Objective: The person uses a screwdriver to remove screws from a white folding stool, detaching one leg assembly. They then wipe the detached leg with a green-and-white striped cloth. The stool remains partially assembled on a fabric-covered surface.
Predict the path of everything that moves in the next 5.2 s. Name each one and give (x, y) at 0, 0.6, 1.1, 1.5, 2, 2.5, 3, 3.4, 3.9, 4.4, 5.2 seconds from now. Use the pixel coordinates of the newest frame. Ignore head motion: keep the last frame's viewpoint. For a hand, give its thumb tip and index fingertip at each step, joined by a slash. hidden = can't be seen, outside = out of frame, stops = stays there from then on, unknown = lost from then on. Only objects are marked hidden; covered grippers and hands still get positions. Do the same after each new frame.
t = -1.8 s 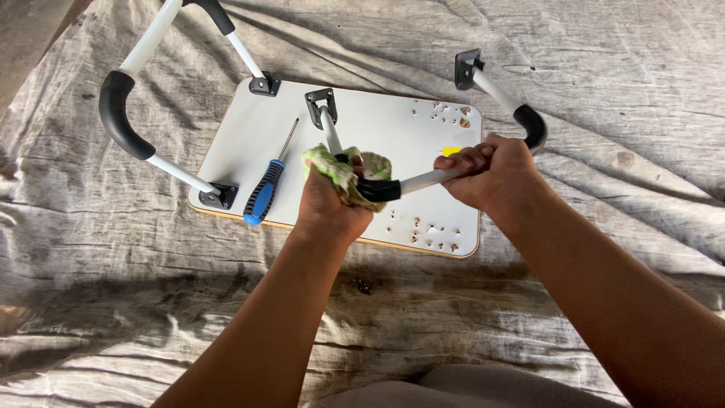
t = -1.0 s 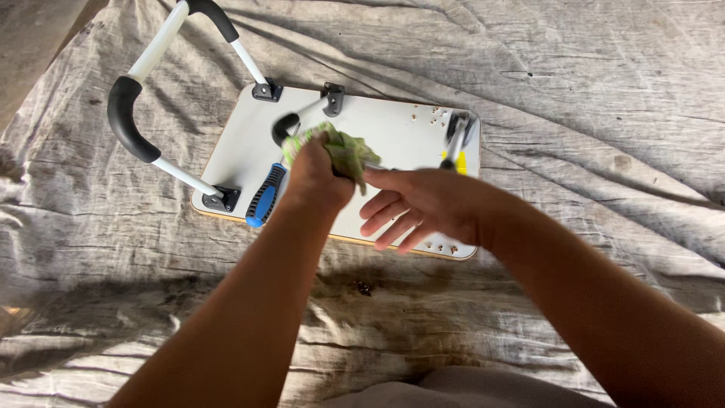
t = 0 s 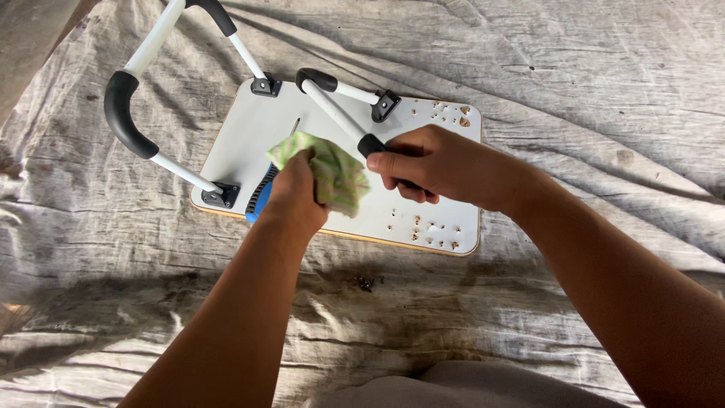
white U-shaped stool leg with black corners: (343, 120) (347, 130) (349, 175) (359, 139) (360, 194) (352, 175) (337, 190) (360, 157) (344, 137) (357, 183) (402, 205)
green-and-white striped cloth: (325, 170) (313, 143) (346, 158) (339, 125) (326, 181) (346, 166) (322, 163) (293, 122) (349, 120) (352, 163) (282, 138)
left hand: (306, 144)/(323, 144) (296, 119)/(320, 108) (314, 124)/(339, 129) (311, 119)/(336, 113) (285, 166)/(313, 164) (311, 160)/(345, 146) (277, 154)/(314, 155) (278, 111)/(287, 104) (302, 132)/(341, 115) (334, 124)/(344, 138) (250, 108)/(285, 109)
right hand: (367, 166)/(394, 197) (374, 168)/(403, 204) (368, 209)/(400, 228) (376, 175)/(412, 206) (378, 237)/(417, 221) (369, 216)/(404, 227) (355, 233)/(399, 244) (393, 191)/(434, 228) (380, 201)/(420, 207) (380, 229)/(425, 224) (490, 238)/(463, 210)

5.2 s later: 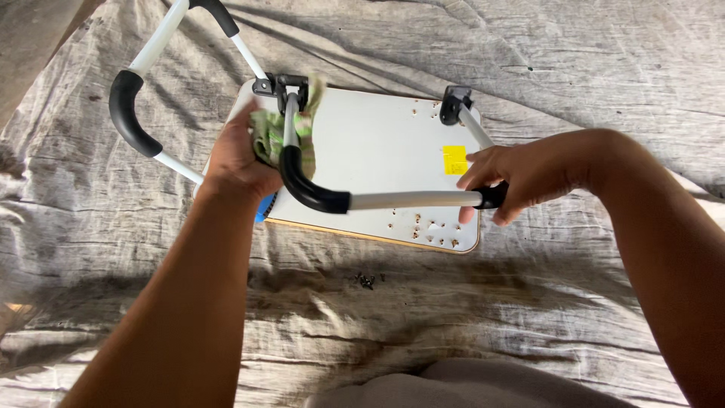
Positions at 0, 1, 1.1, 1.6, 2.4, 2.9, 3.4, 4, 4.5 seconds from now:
white U-shaped stool leg with black corners: (402, 199) (419, 157) (408, 143) (413, 110) (422, 115) (419, 112) (413, 147) (566, 164) (611, 203)
green-and-white striped cloth: (283, 133) (310, 93) (301, 85) (358, 92) (361, 43) (361, 77) (338, 107) (353, 168) (370, 205)
left hand: (252, 102)/(286, 104) (300, 81)/(326, 98) (286, 73)/(327, 85) (311, 52)/(349, 61) (363, 35)/(339, 20) (355, 40)/(353, 59) (343, 81)/(331, 88) (354, 129)/(347, 139) (377, 165)/(368, 176)
right hand: (489, 231)/(463, 204) (354, 163)/(387, 183) (355, 147)/(391, 167) (378, 102)/(406, 148) (388, 121)/(424, 155) (385, 124)/(419, 155) (366, 161)/(410, 176) (440, 158)/(466, 168) (521, 159)/(542, 147)

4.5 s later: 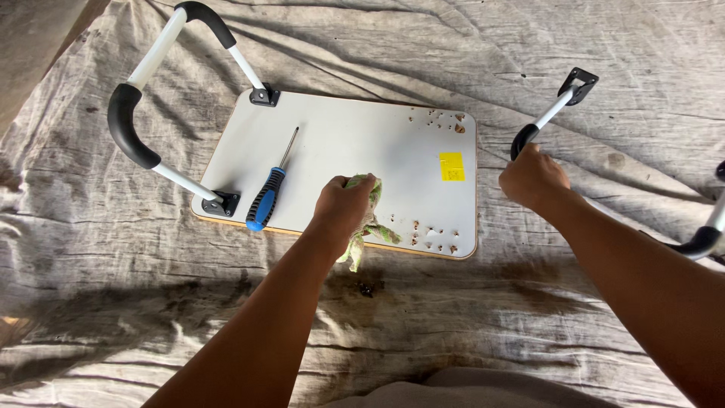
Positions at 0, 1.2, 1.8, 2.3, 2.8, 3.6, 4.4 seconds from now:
white U-shaped stool leg with black corners: (600, 211) (446, 174) (437, 168) (444, 189) (455, 197) (441, 190) (443, 185)
green-and-white striped cloth: (365, 218) (296, 163) (315, 186) (312, 191) (320, 212) (308, 165) (268, 175)
left hand: (371, 178)/(362, 188) (260, 139)/(278, 138) (294, 150)/(307, 149) (294, 158)/(298, 164) (320, 173)/(320, 185) (296, 155)/(317, 150) (225, 161)/(241, 152)
right hand: (512, 168)/(532, 156) (382, 195)/(412, 204) (375, 202)/(408, 202) (386, 237)/(411, 227) (391, 253)/(411, 239) (397, 217)/(424, 219) (401, 205)/(428, 213)

